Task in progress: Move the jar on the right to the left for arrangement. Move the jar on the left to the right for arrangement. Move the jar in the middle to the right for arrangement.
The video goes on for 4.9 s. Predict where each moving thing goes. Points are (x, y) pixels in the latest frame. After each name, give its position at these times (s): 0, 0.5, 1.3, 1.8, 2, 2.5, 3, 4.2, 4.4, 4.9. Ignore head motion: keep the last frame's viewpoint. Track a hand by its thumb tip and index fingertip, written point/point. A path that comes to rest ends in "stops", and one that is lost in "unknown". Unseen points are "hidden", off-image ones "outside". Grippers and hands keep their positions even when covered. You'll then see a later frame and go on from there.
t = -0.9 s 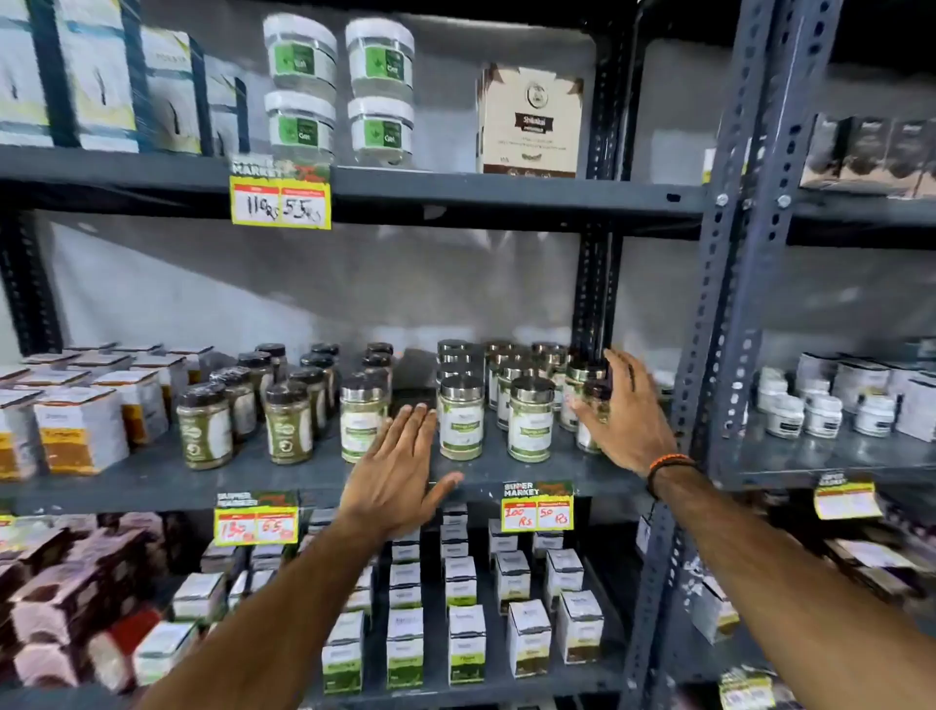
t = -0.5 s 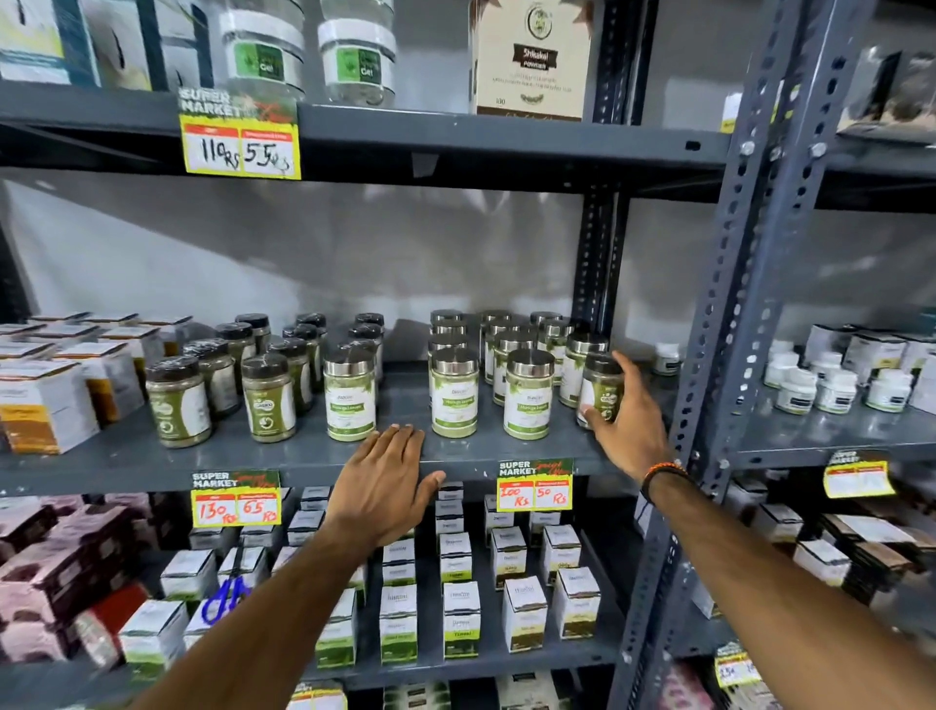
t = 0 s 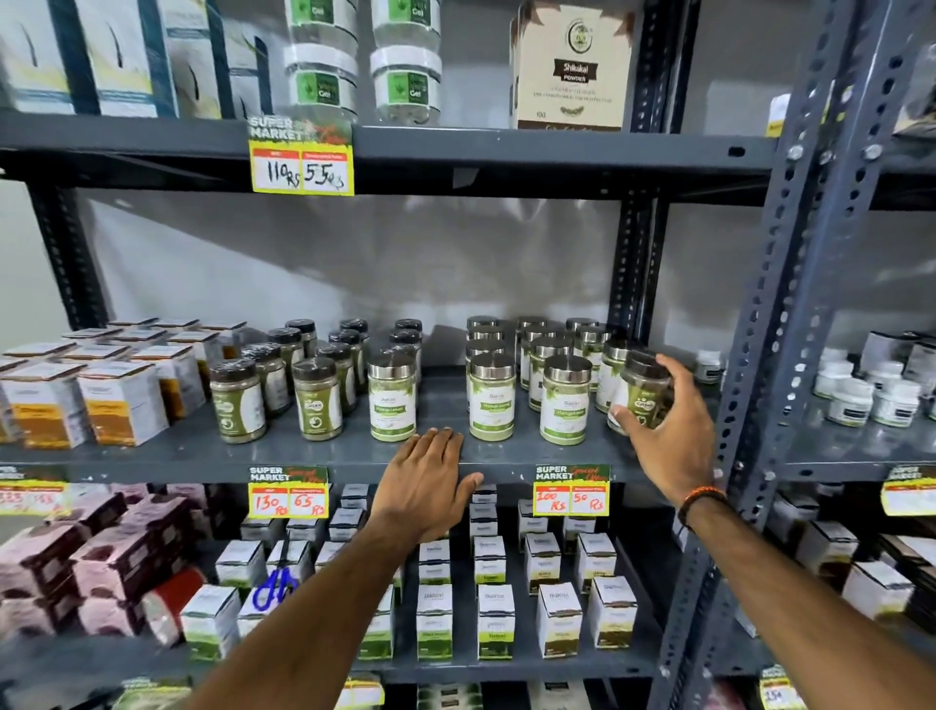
small green jar with dark lid: (641, 392) (412, 374) (331, 413) stops
white and green labelled jar with silver lid: (392, 394) (392, 394) (392, 394) (392, 394) (391, 392) (408, 363) (602, 340) (639, 400) stops
left hand: (477, 470)/(454, 436) (317, 439)/(303, 410) (213, 457)/(201, 433) (216, 458)/(202, 434) (216, 459)/(202, 434) (210, 424)/(186, 390) (436, 401)/(410, 362) (473, 458)/(448, 427) stops
right hand: (615, 412)/(662, 359) (389, 398)/(426, 326) (307, 437)/(344, 366) (373, 388)/(404, 339) (368, 418)/(412, 352) (382, 388)/(433, 320) (577, 367)/(637, 289) (614, 435)/(637, 425) (613, 434)/(634, 426) (613, 435)/(657, 422)

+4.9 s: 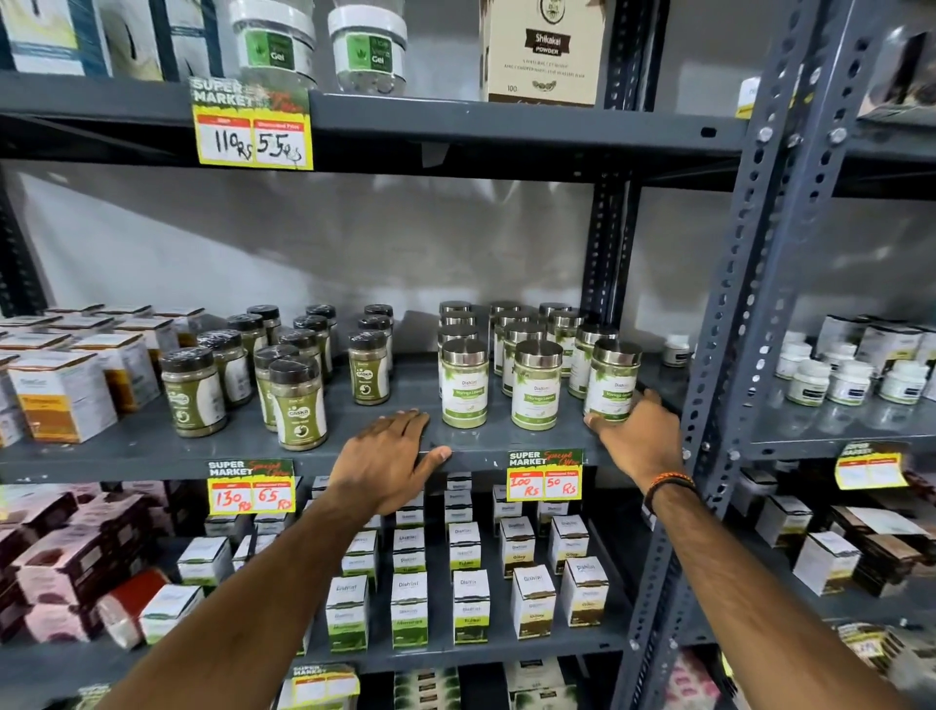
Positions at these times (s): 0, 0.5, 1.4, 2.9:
small green jar with dark lid: (297, 403) (300, 402) (305, 401) (362, 385)
left hand: (447, 446)/(422, 412) (350, 380)/(328, 327) (165, 444)/(152, 426) (165, 446)/(153, 424)
right hand: (585, 419)/(628, 406) (399, 379)/(436, 340) (278, 436)/(324, 393) (329, 421)/(372, 413)

